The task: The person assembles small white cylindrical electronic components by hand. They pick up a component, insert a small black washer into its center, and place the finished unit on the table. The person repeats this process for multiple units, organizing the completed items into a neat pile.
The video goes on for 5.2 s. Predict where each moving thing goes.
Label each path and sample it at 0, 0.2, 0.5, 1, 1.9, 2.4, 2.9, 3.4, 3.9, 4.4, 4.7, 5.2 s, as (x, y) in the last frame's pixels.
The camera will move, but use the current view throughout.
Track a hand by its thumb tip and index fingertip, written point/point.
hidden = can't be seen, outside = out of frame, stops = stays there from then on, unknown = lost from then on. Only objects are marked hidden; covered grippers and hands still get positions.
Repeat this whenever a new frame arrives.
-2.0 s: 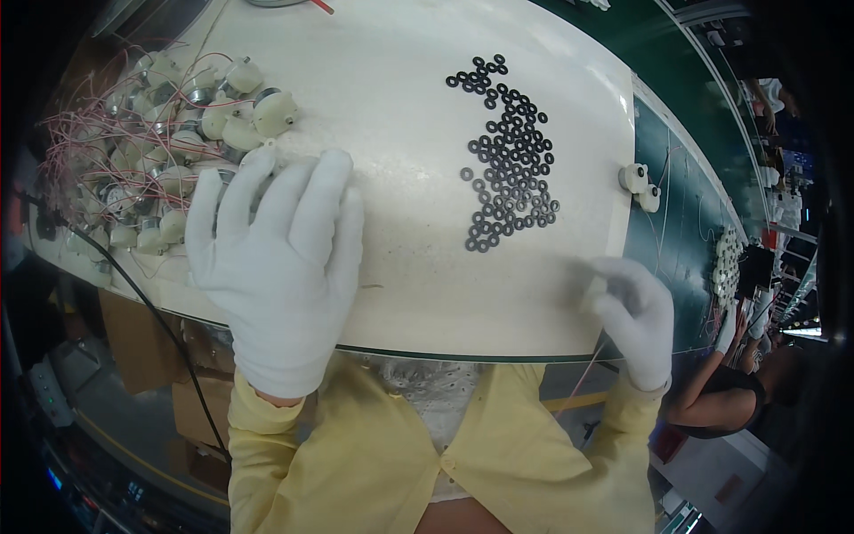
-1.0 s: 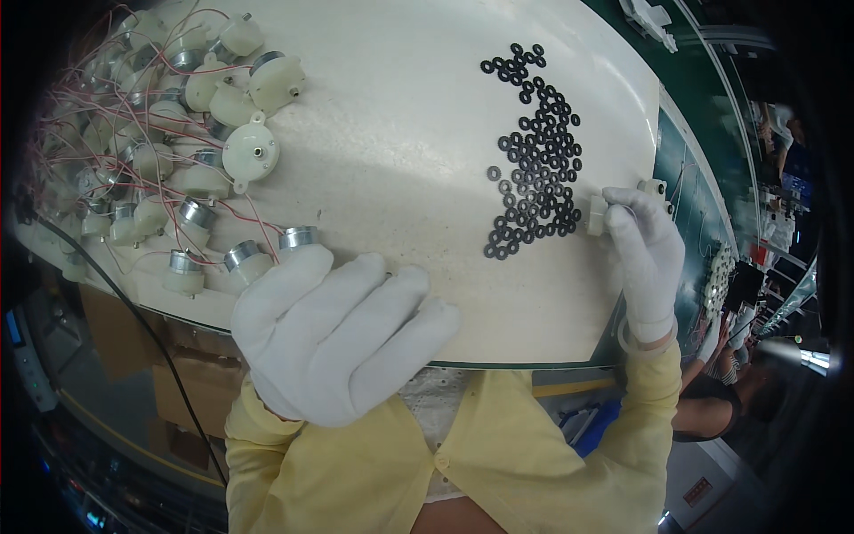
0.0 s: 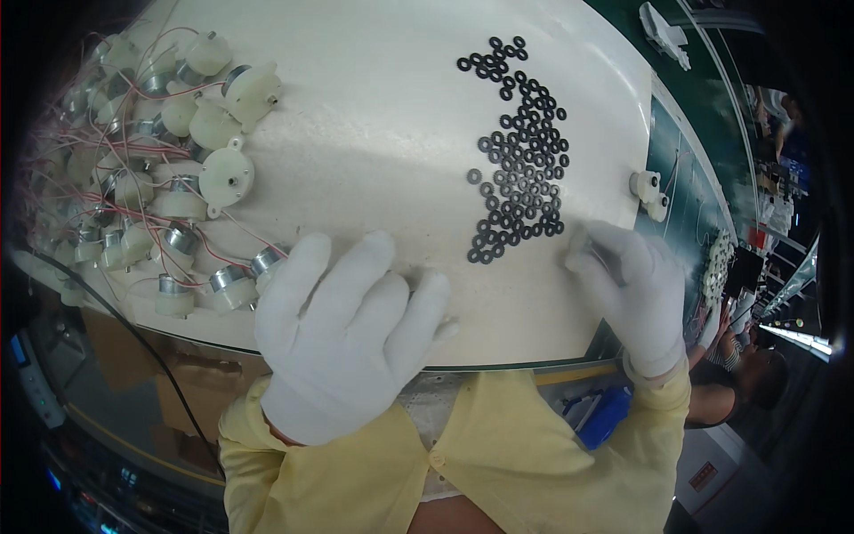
white cylindrical motor with wires: (582, 248) (593, 245) (613, 262) (617, 265) (672, 226) stops
white cylindrical motor with wires: hidden hidden hidden hidden hidden (638, 403) (584, 251) (573, 242) (579, 273) (602, 256) (603, 274) (663, 244)
left hand: (428, 322)/(429, 281) (422, 323)/(422, 280) (413, 321)/(418, 279) (402, 316)/(412, 275) (466, 369)/(444, 314) (336, 289)/(322, 253) (373, 285)/(375, 246) (387, 295)/(381, 254) (392, 295)/(385, 255) (382, 289)/(374, 252) (375, 289)/(373, 250) (376, 304)/(379, 261)
right hand: (573, 261)/(592, 237) (585, 253)/(600, 235) (615, 278)/(619, 259) (598, 281)/(627, 256) (481, 357)/(508, 347) (629, 399)/(643, 324) (574, 263)/(590, 231) (570, 252)/(582, 224) (582, 286)/(590, 267) (618, 261)/(616, 238) (601, 278)/(625, 245) (666, 262)/(689, 235)

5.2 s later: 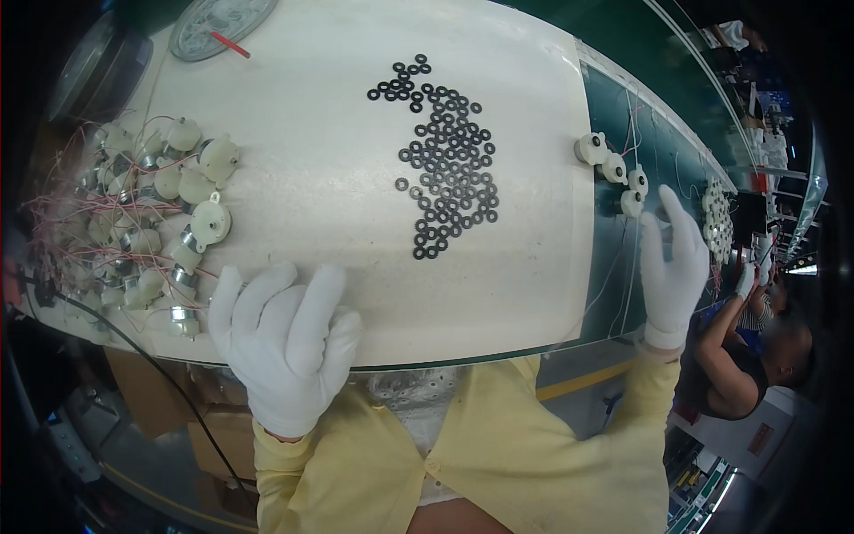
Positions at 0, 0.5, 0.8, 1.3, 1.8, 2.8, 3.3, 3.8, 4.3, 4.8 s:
white cylindrical motor with wires: hidden (461, 430) (507, 380) (564, 254) (529, 220) (541, 242) (572, 267) (598, 226) (615, 198) (615, 198)
white cylindrical motor with wires: (226, 308) (226, 308) (226, 308) hidden hidden hidden (332, 321) (338, 320) (360, 330) (660, 422)
white cylindrical motor with wires: (183, 283) (183, 283) (183, 283) (183, 283) (183, 283) (183, 283) (183, 283) (183, 283) (183, 283) (217, 297)
left hand: (345, 312)/(335, 272) (484, 438)/(444, 327) (480, 394)/(441, 292) (254, 313)/(237, 280) (360, 326)/(343, 283) (357, 323)/(340, 283) (340, 318)/(330, 278) (344, 314)/(340, 267) (372, 342)/(336, 289) (317, 329)/(302, 282)
right hand: (643, 223)/(657, 187) (446, 372)/(421, 357) (507, 413)/(458, 331) (574, 254)/(552, 223) (532, 234)/(521, 197) (546, 244)/(536, 223) (559, 276)/(580, 232) (590, 244)/(598, 228) (511, 295)/(509, 267) (650, 470)/(579, 403)

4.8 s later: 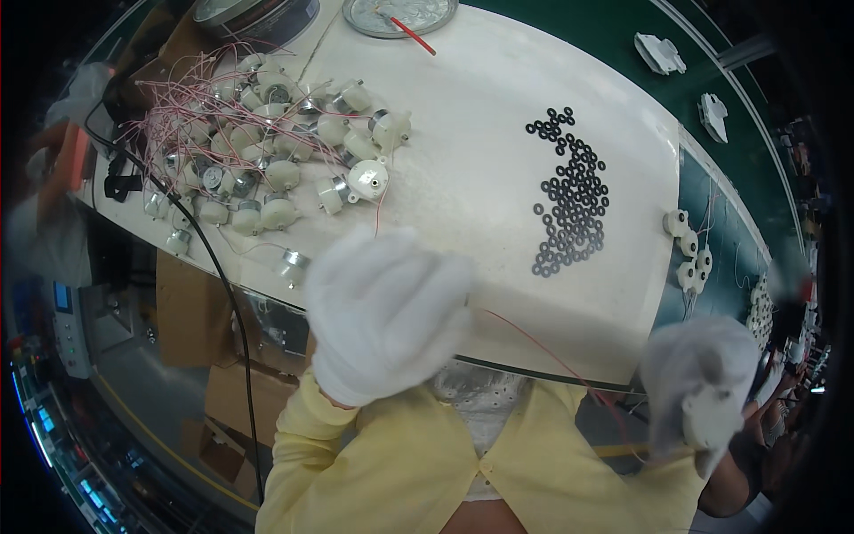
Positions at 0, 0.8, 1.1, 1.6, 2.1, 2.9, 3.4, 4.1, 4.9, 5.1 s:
white cylindrical motor with wires: (707, 414) (622, 261) (621, 260) (613, 277) (621, 285) (655, 273) (688, 273) stops
white cylindrical motor with wires: (345, 258) (397, 286) (396, 307) (384, 343) (387, 337) (374, 330) (412, 366) (664, 367) (607, 260) (609, 257)
white cylindrical motor with wires: (292, 268) hidden hidden (307, 260) (310, 256) (311, 256) (323, 260) hidden hidden hidden
left hand: (438, 304)/(444, 258) (405, 273)/(409, 233) (409, 291)/(414, 258) (408, 340)/(382, 313) (402, 331)/(383, 299) (370, 312)/(366, 280) (422, 351)/(407, 306) (401, 270)/(403, 221) (407, 270)/(410, 240) (409, 274)/(412, 241)
right hand: (682, 481)/(656, 390) (615, 279)/(623, 248) (617, 272)/(624, 239) (617, 290)/(620, 270) (624, 289)/(626, 269) (646, 291)/(660, 273) (677, 285)/(692, 268) (652, 398)/(659, 281) (603, 280)/(611, 245) (603, 273)/(610, 241)

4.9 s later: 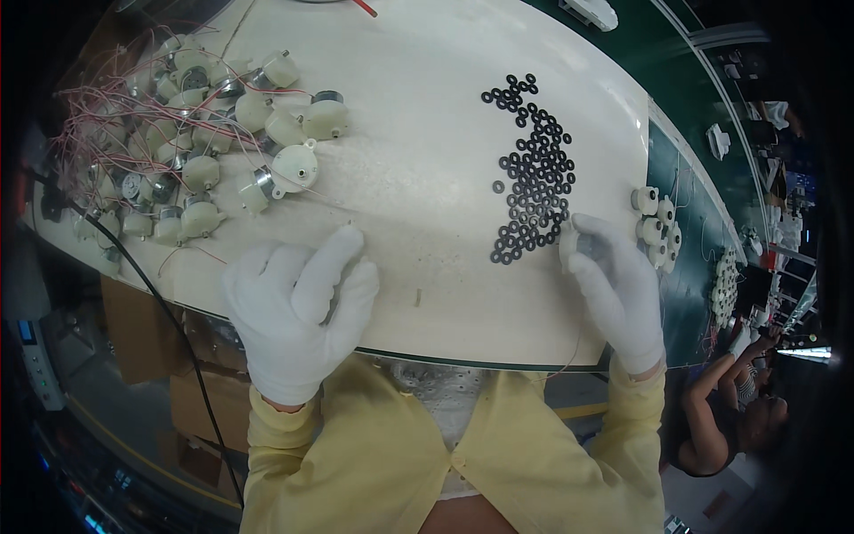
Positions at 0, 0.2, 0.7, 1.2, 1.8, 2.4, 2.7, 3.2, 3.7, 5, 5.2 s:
white cylindrical motor with wires: (576, 244) (580, 242) (580, 243) (575, 269) (578, 259) (597, 283) (641, 253) stops
white cylindrical motor with wires: hidden hidden hidden hidden hidden hidden (359, 321) (600, 465) (586, 280) (572, 273) (568, 268)
white cylindrical motor with wires: (324, 116) (324, 116) (324, 116) (324, 116) (324, 116) (324, 116) (324, 116) (324, 116) (351, 124) hidden hidden
left hand: (353, 266)/(354, 235) (356, 270)/(356, 236) (346, 283)/(350, 243) (362, 276)/(358, 237) (353, 271)/(357, 233) (334, 263)/(340, 234) (308, 308)/(300, 262) (563, 417)/(578, 371) (344, 128)/(346, 94) (411, 292)/(413, 254) (409, 287)/(411, 254)
right hand: (570, 262)/(578, 225) (570, 255)/(576, 220) (579, 263)/(577, 222) (591, 287)/(578, 262) (598, 284)/(580, 256) (583, 299)/(599, 272) (631, 271)/(640, 251) (541, 433)/(598, 381) (574, 282)/(583, 252) (561, 283)/(577, 261) (557, 279)/(577, 255)

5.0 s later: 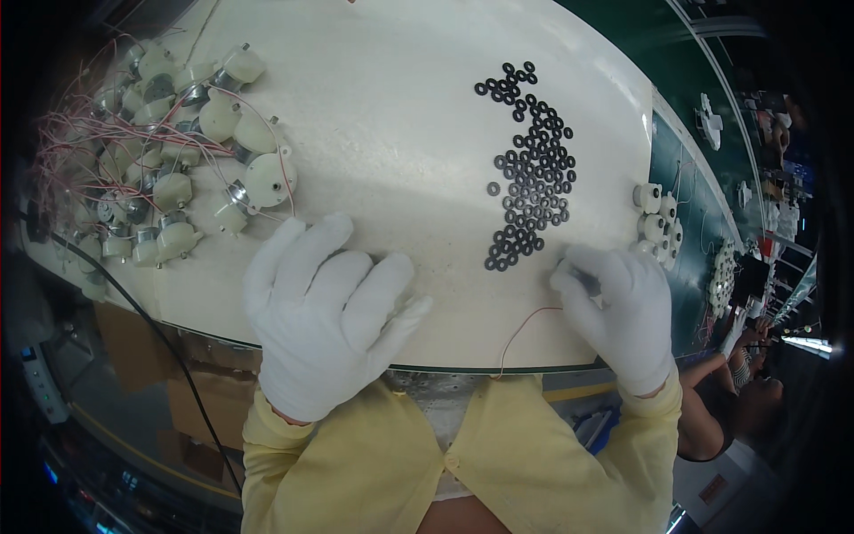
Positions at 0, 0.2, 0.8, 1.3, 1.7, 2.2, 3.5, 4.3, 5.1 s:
white cylindrical motor with wires: (570, 276) (566, 270) (587, 284) (578, 312) (650, 283) (662, 282) stops
white cylindrical motor with wires: hidden hidden (376, 297) (365, 291) (372, 297) hidden (586, 223) (584, 219) (599, 242)
white cylindrical motor with wires: (270, 179) (270, 179) (270, 179) (270, 179) (270, 179) (270, 179) (344, 256) (343, 262) (336, 258)
left hand: (401, 298)/(401, 262) (399, 293)/(399, 261) (387, 287)/(393, 258) (378, 282)/(386, 256) (372, 291)/(387, 265) (538, 387)/(564, 341) (357, 244)/(342, 198) (363, 249)/(347, 199) (348, 247)/(343, 201)
right hand: (558, 282)/(575, 261) (554, 279)/(575, 254) (593, 303)/(595, 270) (554, 321)/(583, 280) (631, 292)/(654, 267) (553, 383)/(591, 378) (590, 236)/(590, 195) (606, 246)/(583, 215) (604, 276)/(589, 251)

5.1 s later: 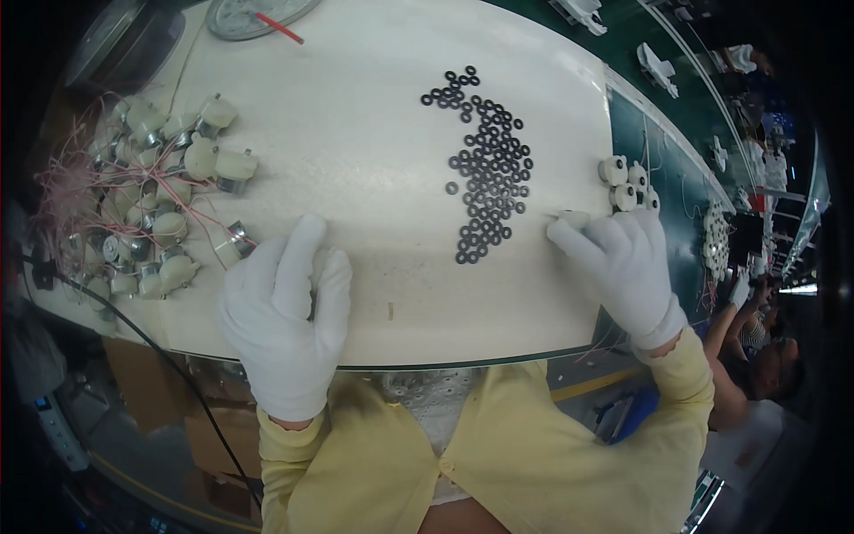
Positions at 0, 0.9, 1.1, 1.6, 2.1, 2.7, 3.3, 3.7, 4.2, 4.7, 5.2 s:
white cylindrical motor with wires: (571, 224) (596, 278) (562, 282) (626, 250) stops
white cylindrical motor with wires: (318, 274) hidden hidden hidden (544, 410) (567, 281) (538, 243) (526, 248) (531, 265) (587, 275) (590, 274)
white cylindrical motor with wires: (233, 246) (233, 246) (233, 246) (233, 246) (233, 246) (273, 266) (331, 295) (337, 304) (331, 305) (317, 300) (312, 299)
left hand: (329, 264)/(317, 221) (313, 268)/(306, 232) (317, 270)/(312, 237) (327, 280)/(318, 250) (515, 410)/(512, 365) (286, 268)/(264, 229) (366, 293)/(323, 270) (371, 301)/(327, 275) (364, 297)/(323, 274) (353, 285)/(315, 274) (336, 285)/(313, 276)
right hand: (583, 257)/(562, 234) (589, 287)/(594, 269) (575, 301)/(568, 279) (607, 286)/(622, 254) (491, 409)/(526, 373) (550, 296)/(558, 247) (535, 255)/(528, 221) (542, 261)/(526, 234) (550, 273)/(531, 249) (591, 319)/(575, 291) (582, 290)/(589, 270)

